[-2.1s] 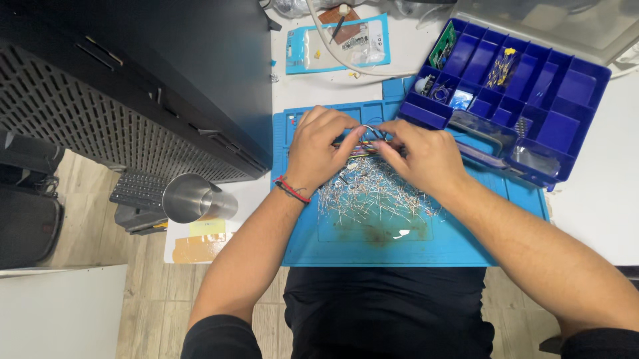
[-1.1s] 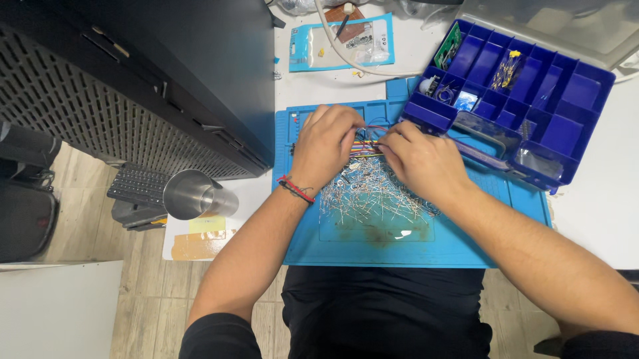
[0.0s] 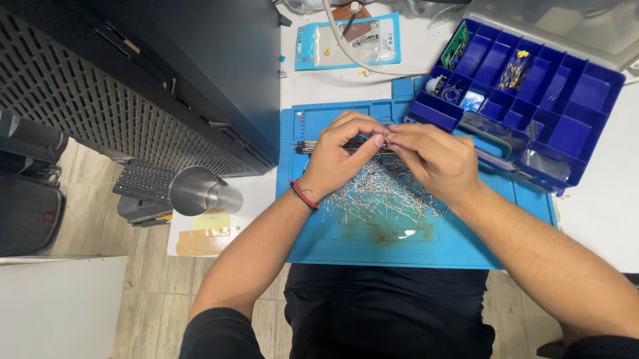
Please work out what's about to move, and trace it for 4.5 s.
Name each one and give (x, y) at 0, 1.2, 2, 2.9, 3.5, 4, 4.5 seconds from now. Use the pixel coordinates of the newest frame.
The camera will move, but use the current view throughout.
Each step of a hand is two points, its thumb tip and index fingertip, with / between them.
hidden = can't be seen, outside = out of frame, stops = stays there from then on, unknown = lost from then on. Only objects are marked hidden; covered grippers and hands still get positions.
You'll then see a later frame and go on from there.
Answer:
left hand: (384, 137)/(388, 132) (382, 132)/(389, 122) (382, 138)/(392, 135) (391, 149)/(389, 123) (391, 149)/(393, 139) (389, 144)/(389, 122) (375, 131)/(375, 118)
right hand: (390, 138)/(384, 139) (400, 135)/(393, 138) (401, 136)/(403, 112) (395, 145)/(394, 129) (398, 142)/(397, 140) (434, 103)/(434, 105) (471, 80)/(463, 67)

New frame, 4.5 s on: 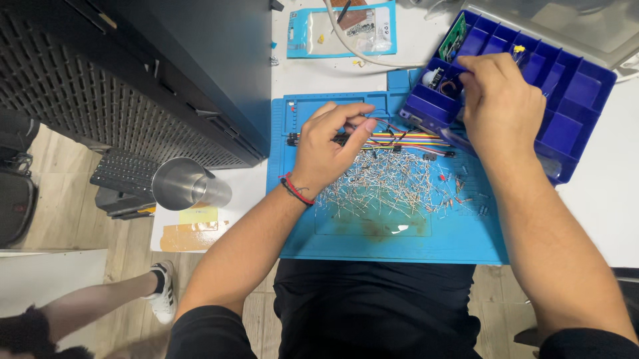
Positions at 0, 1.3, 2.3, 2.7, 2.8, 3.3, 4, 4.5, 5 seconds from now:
thin white wire: hidden (377, 126) (403, 92) (440, 90) (425, 103) (432, 107) (350, 105) (345, 109) (365, 139)
left hand: (373, 124)/(373, 111) (365, 131)/(361, 129) (352, 110)/(350, 113) (367, 128)/(362, 126) (380, 137)/(370, 113) (389, 158)/(396, 150) (344, 129)/(359, 111) (308, 87)/(317, 68) (354, 108)/(364, 95)
right hand: (469, 74)/(462, 60) (375, 149)/(373, 138) (455, 117)/(462, 94) (458, 118)/(486, 84) (450, 126)/(470, 95) (439, 124)/(484, 78) (405, 113)/(401, 109) (380, 142)/(391, 146) (380, 189)/(390, 187)

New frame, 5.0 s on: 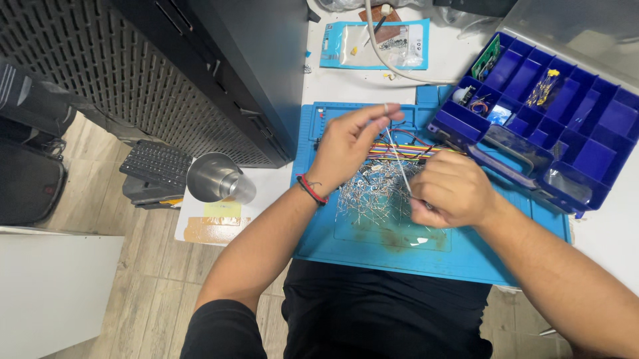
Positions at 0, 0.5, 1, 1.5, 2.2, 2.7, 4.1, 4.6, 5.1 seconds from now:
thin white wire: (394, 150) (444, 152) (413, 144) (418, 151) (419, 158) (419, 153) (418, 147) (417, 145) (422, 141)
left hand: (386, 119)/(397, 107) (410, 171)/(417, 183) (408, 143)/(427, 129) (411, 154)/(427, 158) (417, 167)/(422, 164) (415, 157)/(413, 148) (413, 146)/(414, 139) stops
right hand: (405, 199)/(414, 198) (485, 131)/(480, 134) (414, 168)/(419, 168) (421, 144)/(424, 146) (424, 154)/(418, 152) (427, 153)/(423, 150) (419, 156)/(426, 141) (420, 149)/(421, 143) (434, 139)/(431, 139)

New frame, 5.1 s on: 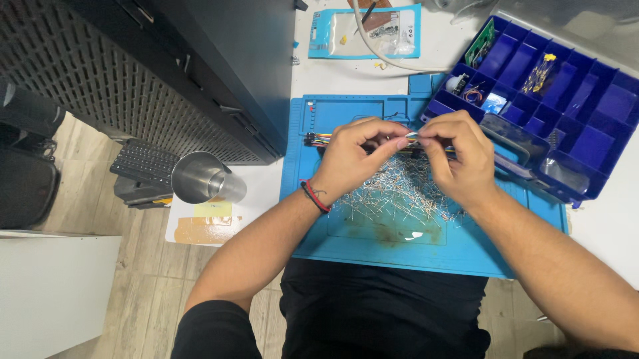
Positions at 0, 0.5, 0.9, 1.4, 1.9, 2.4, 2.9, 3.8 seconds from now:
thin white wire: (412, 135) (408, 134) (407, 135) (406, 134) (405, 135) (406, 137) (436, 109) hidden
left hand: (404, 141)/(408, 131) (401, 138)/(401, 132) (401, 139)/(399, 136) (399, 138)/(400, 131) (402, 143)/(401, 125) (407, 144)/(411, 123) (404, 141)/(410, 121) (394, 129)/(395, 118)
right hand: (425, 132)/(422, 133) (412, 138)/(417, 135) (417, 134)/(412, 128) (416, 131)/(411, 127) (404, 144)/(405, 127) (404, 141)/(406, 128) (434, 116)/(437, 96) (467, 103)/(468, 101)

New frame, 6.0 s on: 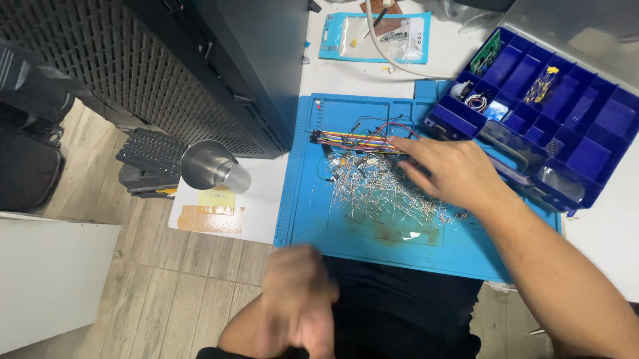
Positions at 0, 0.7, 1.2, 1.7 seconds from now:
left hand: (312, 326)/(311, 281) (328, 245)/(376, 225) (342, 234)/(375, 228) (385, 185)/(381, 164)
right hand: (405, 163)/(393, 142) (394, 177)/(395, 169) (376, 184)/(385, 182) (391, 168)/(390, 168)

